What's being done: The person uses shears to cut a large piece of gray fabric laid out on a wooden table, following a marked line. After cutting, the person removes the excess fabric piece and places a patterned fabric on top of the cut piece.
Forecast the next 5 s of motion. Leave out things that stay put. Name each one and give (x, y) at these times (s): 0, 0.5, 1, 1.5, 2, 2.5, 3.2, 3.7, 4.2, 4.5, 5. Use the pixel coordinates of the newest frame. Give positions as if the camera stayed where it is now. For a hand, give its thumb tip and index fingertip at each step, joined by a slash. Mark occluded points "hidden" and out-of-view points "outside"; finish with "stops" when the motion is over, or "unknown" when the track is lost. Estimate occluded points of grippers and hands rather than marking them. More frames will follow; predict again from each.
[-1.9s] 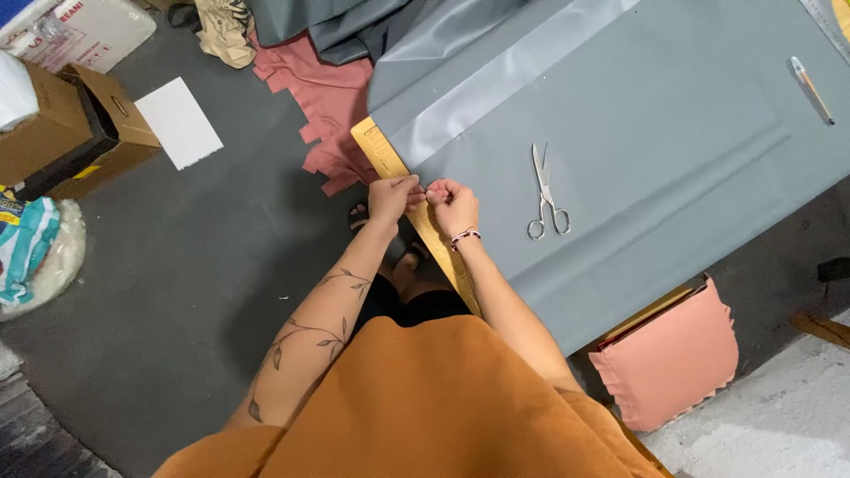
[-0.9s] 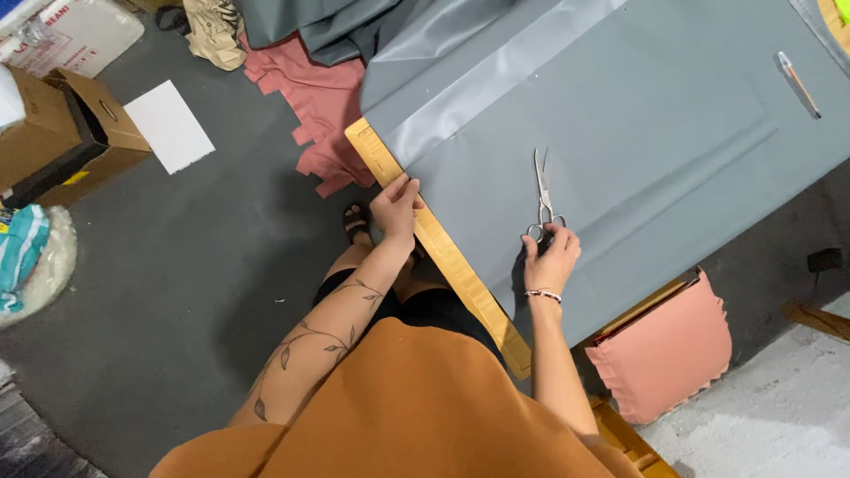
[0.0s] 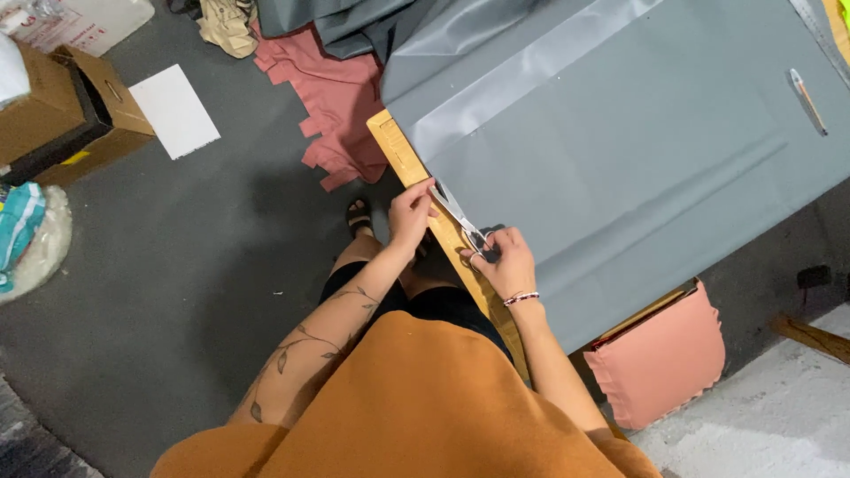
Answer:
metal shears: (462, 220) (449, 223) (446, 214) (449, 209) (447, 208) (449, 205) (451, 207) (442, 217) (430, 219) (447, 223) (388, 204)
large gray fabric sheet: (566, 122) (560, 122) (563, 127) (562, 132) (561, 135) (561, 135) (566, 134) (515, 97) stops
left hand: (425, 198)/(431, 180) (403, 175)/(407, 163) (422, 160)/(412, 163) (425, 157)/(417, 156) (430, 155)/(421, 154) (420, 158)/(414, 157) (407, 148)/(400, 149) (413, 139)/(414, 139) (467, 153)/(473, 157) (441, 170)/(454, 174) (439, 139)/(444, 161)
right hand: (465, 256)/(489, 251) (447, 260)/(472, 260) (443, 247)/(465, 246) (452, 240)/(470, 237) (449, 240)/(467, 236) (455, 234)/(469, 229) (453, 233)/(469, 230) (448, 249)/(463, 242) (418, 261)/(442, 257) (412, 232)/(420, 254) (357, 205)/(340, 224)

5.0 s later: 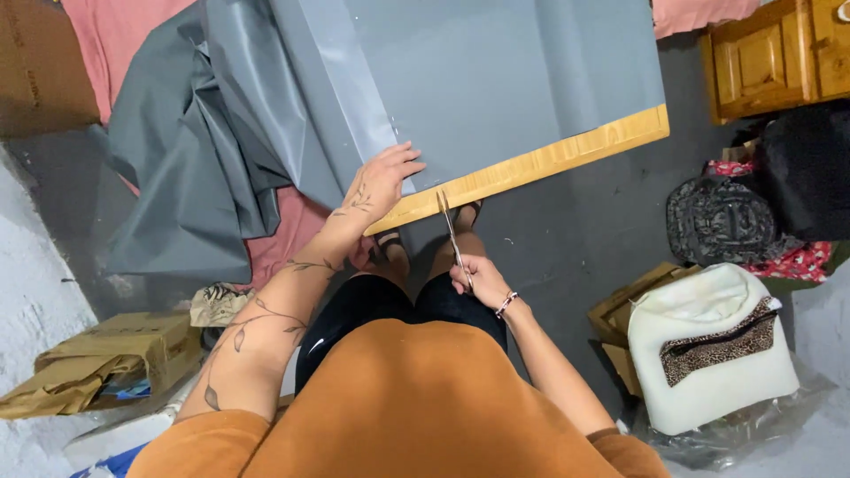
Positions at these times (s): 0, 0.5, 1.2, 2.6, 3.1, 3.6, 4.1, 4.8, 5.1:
metal shears: (453, 239) (435, 235) (431, 236) (429, 234) stops
left hand: (400, 170)/(422, 170) (383, 178)/(400, 166) (424, 178)/(465, 131) (422, 188)/(465, 133) (422, 188)/(465, 133) (421, 188)/(465, 133) (421, 188)/(465, 132) (393, 123)/(387, 86) (378, 141)/(370, 106)
right hand: (445, 267)/(459, 287) (427, 260)/(447, 272) (424, 262)/(445, 278) (425, 261)/(443, 281) (422, 260)/(443, 280) stops

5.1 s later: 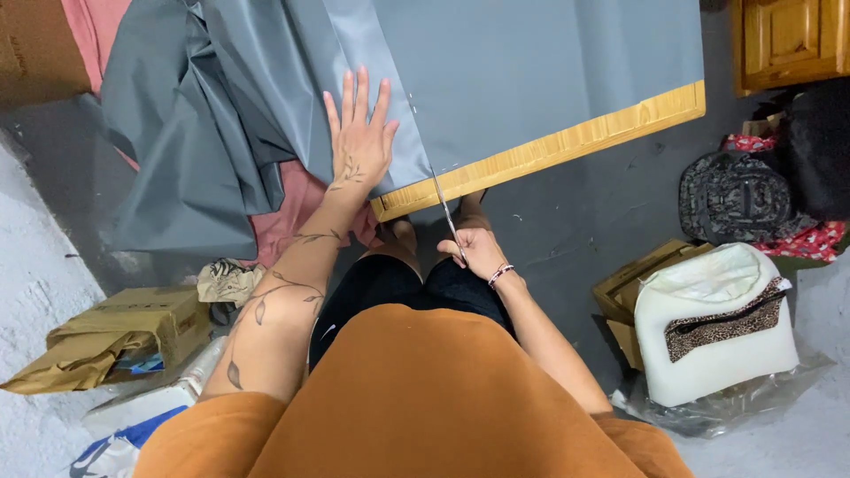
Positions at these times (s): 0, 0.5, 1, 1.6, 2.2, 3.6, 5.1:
metal shears: (446, 212) (445, 207) (444, 207) (436, 189) (435, 181) (456, 207) (436, 180)
left hand: (395, 118)/(386, 79) (395, 118)/(387, 80) (394, 119)/(386, 80) (388, 129)/(376, 89) (392, 131)/(376, 93) (428, 174)/(427, 158) (416, 168)/(411, 155)
right hand: (437, 244)/(467, 262) (433, 237)/(461, 255) (433, 235)/(460, 257) (425, 216)/(454, 241) (422, 209)/(447, 234) (446, 230)/(463, 258) (426, 207)/(443, 233)

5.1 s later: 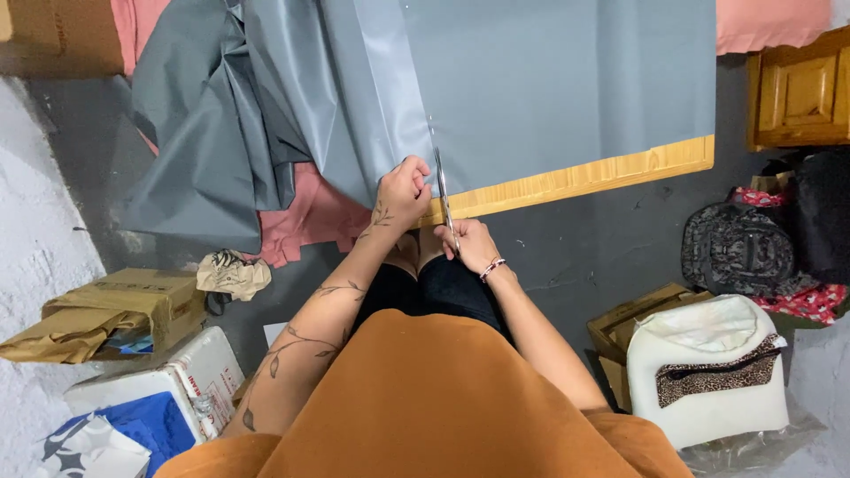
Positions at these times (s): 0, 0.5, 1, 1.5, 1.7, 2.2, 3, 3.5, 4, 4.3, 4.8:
metal shears: (445, 202) (446, 202) (447, 206) (446, 204) (447, 202) (457, 207) (457, 215) (442, 191) (442, 191) (442, 192) (442, 181)
left hand: (427, 187)/(424, 175) (427, 187)/(425, 175) (427, 188)/(426, 176) (427, 187)/(426, 176) (434, 193)/(426, 174) (447, 191)/(421, 170) (431, 180)/(420, 169) (425, 175)/(421, 170) (433, 174)/(422, 157) (428, 168)/(426, 165) (428, 169)/(429, 162)
right hand: (432, 226)/(446, 253) (433, 223)/(452, 254) (435, 230)/(453, 257) (431, 227)/(455, 254) (437, 221)/(452, 255) (446, 230)/(462, 262) (456, 231)/(463, 258) (430, 214)/(445, 243) (427, 215)/(447, 244) (425, 215)/(449, 243) (426, 207)/(447, 235)

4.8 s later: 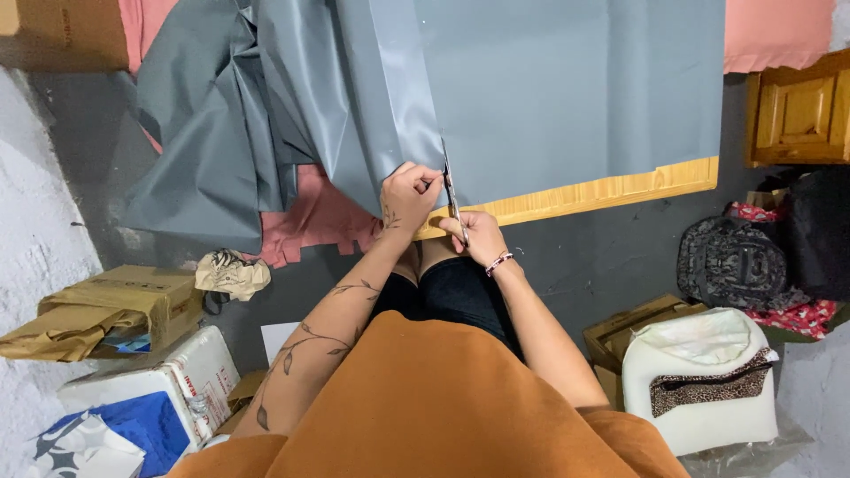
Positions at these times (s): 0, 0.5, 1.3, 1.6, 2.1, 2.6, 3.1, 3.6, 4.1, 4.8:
metal shears: (452, 194) (449, 181) (449, 171) (448, 160) (446, 156) (444, 144) (439, 130) (437, 119) (437, 122) (432, 96)
large gray fabric sheet: (442, 90) (440, 88) (440, 89) (441, 87) (433, 48) stops
left hand: (438, 181)/(439, 174) (437, 181)/(439, 175) (437, 181)/(437, 174) (436, 181)/(436, 174) (412, 112)/(421, 107) (413, 32)/outside (404, 23)/outside (400, 30)/outside stops
right hand: (435, 219)/(456, 247) (436, 203)/(452, 240) (434, 198)/(455, 226) (435, 185)/(454, 218) (433, 184)/(452, 213) (427, 173)/(458, 193) (430, 160)/(447, 185) (423, 143)/(445, 177) (419, 146)/(444, 176) (417, 123)/(438, 156)

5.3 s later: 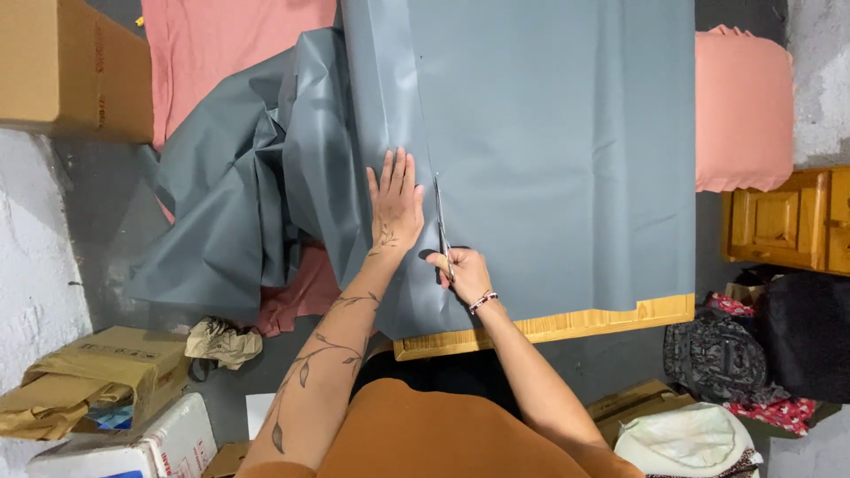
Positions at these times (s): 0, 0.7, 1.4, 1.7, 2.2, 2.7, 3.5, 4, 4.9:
metal shears: (442, 231) (440, 217) (439, 196) (438, 192) (437, 181) (436, 171) (432, 151) (431, 148) (429, 131)
left hand: (420, 185)/(410, 156) (419, 185)/(409, 155) (419, 184)/(410, 155) (418, 183)/(409, 154) (419, 184)/(409, 155) (408, 115)/(402, 85) (404, 85)/(398, 50) stops
right hand: (425, 254)/(443, 282) (425, 236)/(442, 266) (424, 215)/(439, 247) (419, 212)/(438, 243) (420, 199)/(435, 233) (422, 191)/(436, 224) (415, 168)/(439, 202) (416, 170)/(437, 197) (411, 144)/(431, 180)

